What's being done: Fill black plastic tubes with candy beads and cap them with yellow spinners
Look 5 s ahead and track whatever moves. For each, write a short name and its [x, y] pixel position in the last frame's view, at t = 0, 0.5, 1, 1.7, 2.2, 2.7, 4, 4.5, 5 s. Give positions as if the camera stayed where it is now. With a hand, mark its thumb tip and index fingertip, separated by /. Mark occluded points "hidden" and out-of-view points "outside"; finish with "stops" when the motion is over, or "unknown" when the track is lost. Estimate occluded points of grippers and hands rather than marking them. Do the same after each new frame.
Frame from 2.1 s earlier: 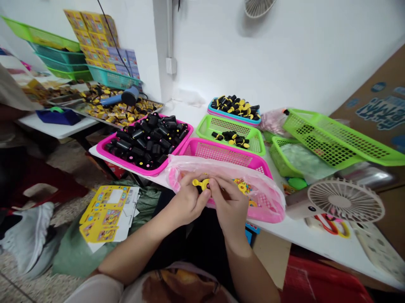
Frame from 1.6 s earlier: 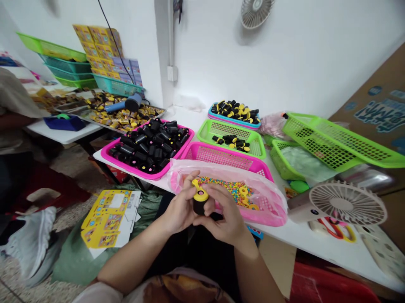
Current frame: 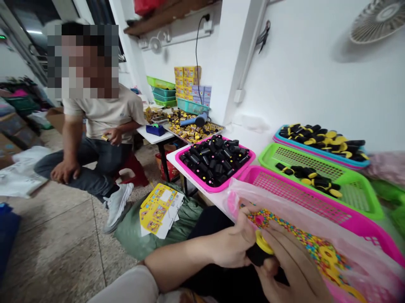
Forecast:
black plastic tube: hidden hidden hidden [243, 189] [242, 201] [242, 197] [259, 205] [260, 197] [261, 195]
black plastic tube: hidden hidden hidden [234, 196] [230, 205] [230, 200] [247, 206] [248, 200] [249, 197]
left hand: [246, 229]/[262, 216] [257, 217]/[270, 213] [228, 170]/[219, 161] [236, 194]/[258, 175] [247, 209]/[248, 191] [250, 209]/[247, 186] [265, 218]/[264, 200] [269, 210]/[264, 195] [269, 205]/[268, 190]

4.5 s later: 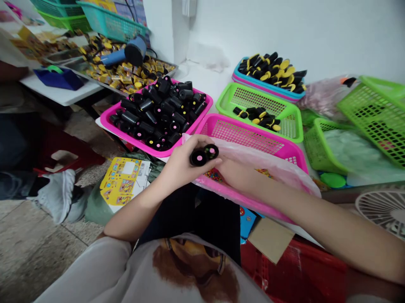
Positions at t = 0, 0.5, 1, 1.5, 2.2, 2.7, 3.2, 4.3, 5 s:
black plastic tube: [211, 151] [213, 148] [215, 151] [214, 151] [215, 151] [228, 164] [244, 188] hidden hidden
black plastic tube: [198, 157] [201, 153] [205, 154] [206, 151] [204, 153] [216, 166] [231, 190] [235, 203] [239, 206]
yellow spinner cap: hidden hidden hidden hidden [264, 182] [272, 187] [258, 190] [258, 205] [262, 209]
left hand: [219, 162]/[214, 148] [220, 157]/[219, 141] [223, 158]/[223, 149] [221, 157]/[222, 148] [224, 157]/[221, 149] [238, 174]/[237, 162] [263, 203]/[259, 183] [260, 216]/[265, 184] [265, 220]/[269, 168]

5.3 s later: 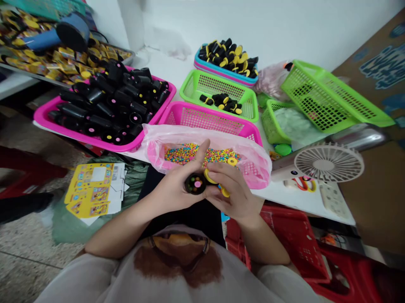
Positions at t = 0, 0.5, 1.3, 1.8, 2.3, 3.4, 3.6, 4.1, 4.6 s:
black plastic tube: [195, 183] [194, 180] [194, 181] [195, 180] [197, 183] [189, 172] [188, 170] [196, 176] [196, 183]
yellow spinner cap: [214, 179] [212, 179] [216, 177] [216, 178] [218, 184] [212, 172] [207, 168] [211, 170] [208, 172]
left hand: [219, 193]/[219, 144] [220, 189]/[216, 138] [225, 194]/[213, 130] [226, 193]/[212, 133] [227, 199]/[219, 135] unknown
right hand: [206, 192]/[207, 175] [204, 195]/[207, 175] [210, 186]/[216, 169] [210, 188]/[217, 172] [209, 190]/[207, 173] [206, 180]/[211, 162] [201, 186]/[207, 163] [208, 187]/[208, 160] [207, 175]/[201, 160]

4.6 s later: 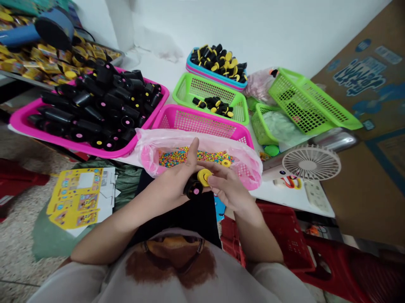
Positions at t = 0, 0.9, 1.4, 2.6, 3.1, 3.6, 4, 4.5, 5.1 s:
black plastic tube: [201, 181] [201, 177] [202, 176] [197, 164] [222, 125] hidden hidden hidden hidden
black plastic tube: [193, 189] [189, 181] [190, 183] [184, 169] [170, 165] [174, 168] [187, 175] [194, 190] [207, 230]
yellow spinner cap: [204, 177] [203, 175] [206, 173] [200, 161] [228, 119] hidden hidden hidden hidden
yellow spinner cap: [226, 163] [226, 163] [226, 163] [226, 163] [226, 163] [226, 163] [229, 162] [204, 193] [221, 225]
left hand: [199, 187]/[196, 134] [204, 187]/[187, 130] [203, 185]/[188, 133] [205, 173]/[196, 135] [197, 169]/[193, 146] [196, 175]/[181, 165] [204, 187]/[196, 175] [213, 206]/[215, 183] [209, 209]/[219, 214]
right hand: [203, 180]/[196, 164] [199, 188]/[193, 171] [200, 188]/[199, 168] [195, 172]/[193, 163] [221, 127]/[222, 119] [223, 151]/[223, 153] [229, 166]/[225, 161] [214, 193]/[196, 184] [202, 241]/[208, 212]

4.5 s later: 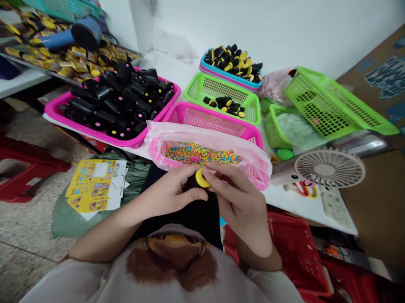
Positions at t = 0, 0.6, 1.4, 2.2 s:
black plastic tube: [196, 181] [206, 222] [213, 223] [212, 225]
yellow spinner cap: [202, 178] [218, 215] [221, 215] [217, 221]
left hand: [213, 196]/[218, 177] [209, 201]/[220, 209] [214, 200]/[218, 213] [209, 221]/[221, 216]
right hand: [216, 186]/[197, 172] [200, 232]/[208, 203] [216, 241]/[211, 209] [210, 228]/[205, 202]

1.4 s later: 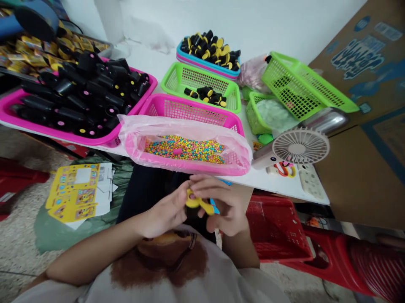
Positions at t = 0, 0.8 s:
left hand: [190, 188]/[199, 201] [192, 211]/[203, 204]
right hand: [195, 227]/[190, 198] [191, 216]/[187, 193]

